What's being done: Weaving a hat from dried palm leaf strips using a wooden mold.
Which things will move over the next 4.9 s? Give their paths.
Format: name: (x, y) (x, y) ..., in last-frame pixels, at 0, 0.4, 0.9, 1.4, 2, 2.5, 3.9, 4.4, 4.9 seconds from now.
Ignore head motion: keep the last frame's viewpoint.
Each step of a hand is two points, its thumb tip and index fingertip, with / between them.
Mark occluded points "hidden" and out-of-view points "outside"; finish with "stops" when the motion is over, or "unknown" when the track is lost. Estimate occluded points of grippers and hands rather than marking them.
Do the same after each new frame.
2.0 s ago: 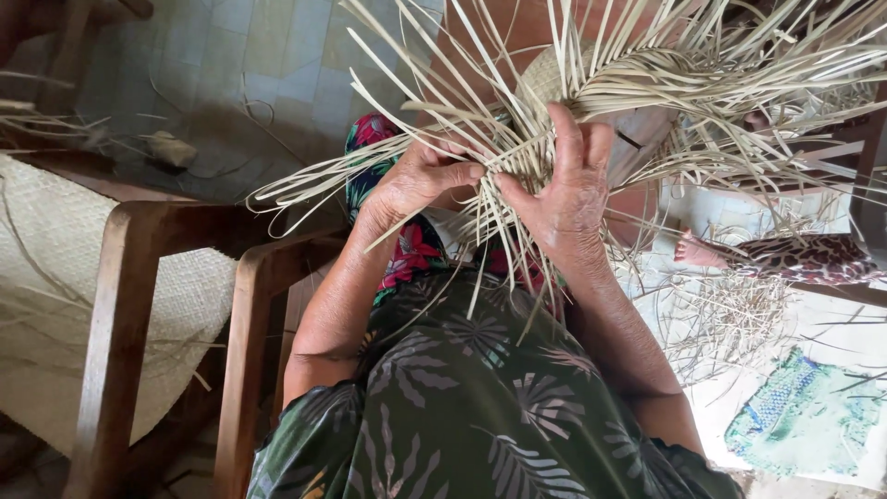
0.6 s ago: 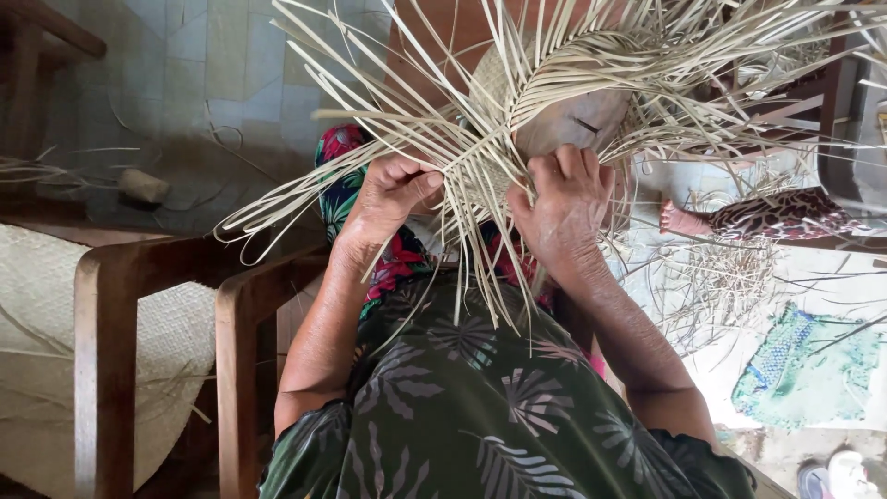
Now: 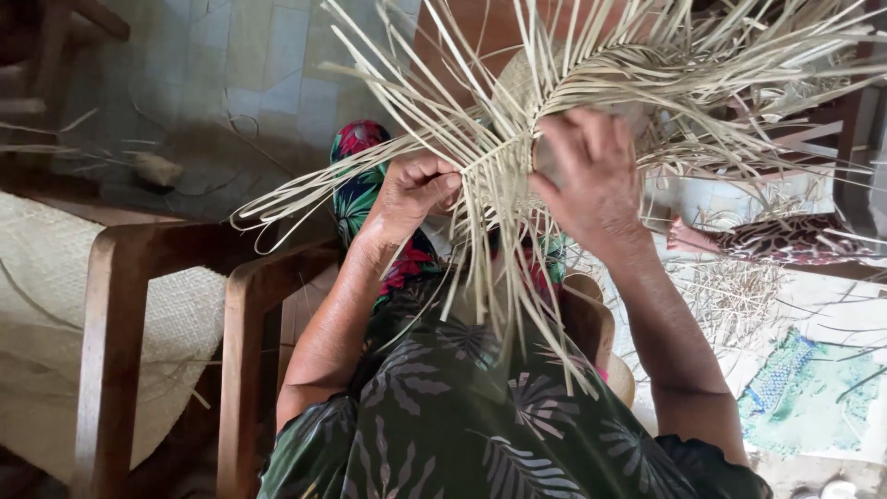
partly woven palm leaf hat: (534, 108) (541, 103) (541, 97) (544, 95) (545, 95) (539, 97) (542, 93) stops
left hand: (461, 178)/(458, 184) (464, 184)/(456, 192) (454, 181)/(460, 198) (462, 178)/(450, 198) (456, 176)/(436, 200) (472, 166)/(466, 184) (477, 163)/(473, 178) (472, 167)/(460, 185) (471, 171)/(468, 168)
right hand: (534, 162)/(537, 122) (468, 168)/(475, 173) (451, 164)/(450, 162) (448, 162)/(464, 161) (448, 163)/(454, 158) (478, 165)/(476, 163) (462, 161)/(472, 147) (477, 165)/(476, 167) (465, 149)/(478, 156)

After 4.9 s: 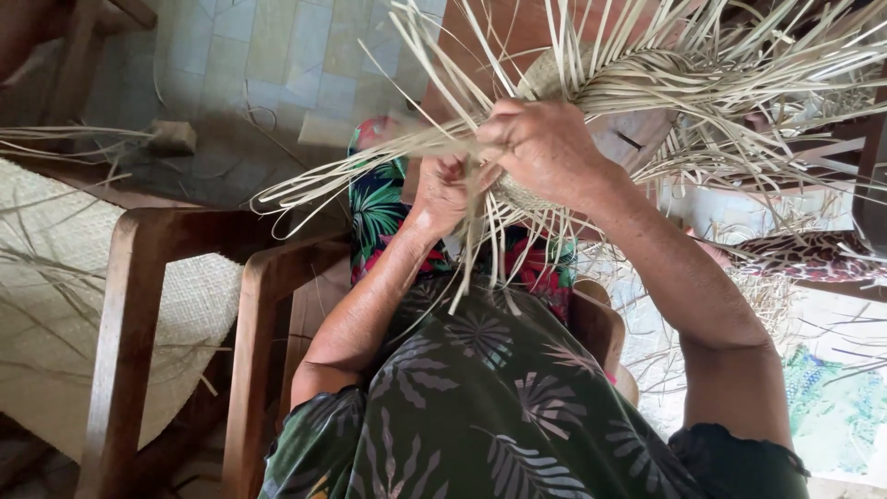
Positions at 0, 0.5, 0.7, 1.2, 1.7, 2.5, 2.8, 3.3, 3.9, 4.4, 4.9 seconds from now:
partly woven palm leaf hat: (565, 94) (562, 98) (562, 100) (577, 88) (575, 91) (567, 99) (570, 88) (571, 92) (570, 90) (575, 81) (586, 80)
left hand: (488, 170)/(485, 167) (483, 153)/(474, 183) (493, 162)/(475, 184) (495, 154)/(484, 176) (500, 165)/(496, 166) (504, 157)/(503, 152) (516, 156)/(511, 158) (502, 144)/(503, 154) (520, 151)/(516, 145) (520, 155)/(518, 145) (515, 147)/(517, 146)
right hand: (484, 148)/(497, 156) (505, 170)/(506, 180) (508, 159)/(495, 168) (486, 144)/(493, 130) (507, 136)/(504, 148) (521, 159)/(518, 166) (497, 133)/(501, 137) (520, 160)/(508, 163) (528, 153)/(522, 157) (508, 123)/(510, 132) (510, 150)/(521, 144)

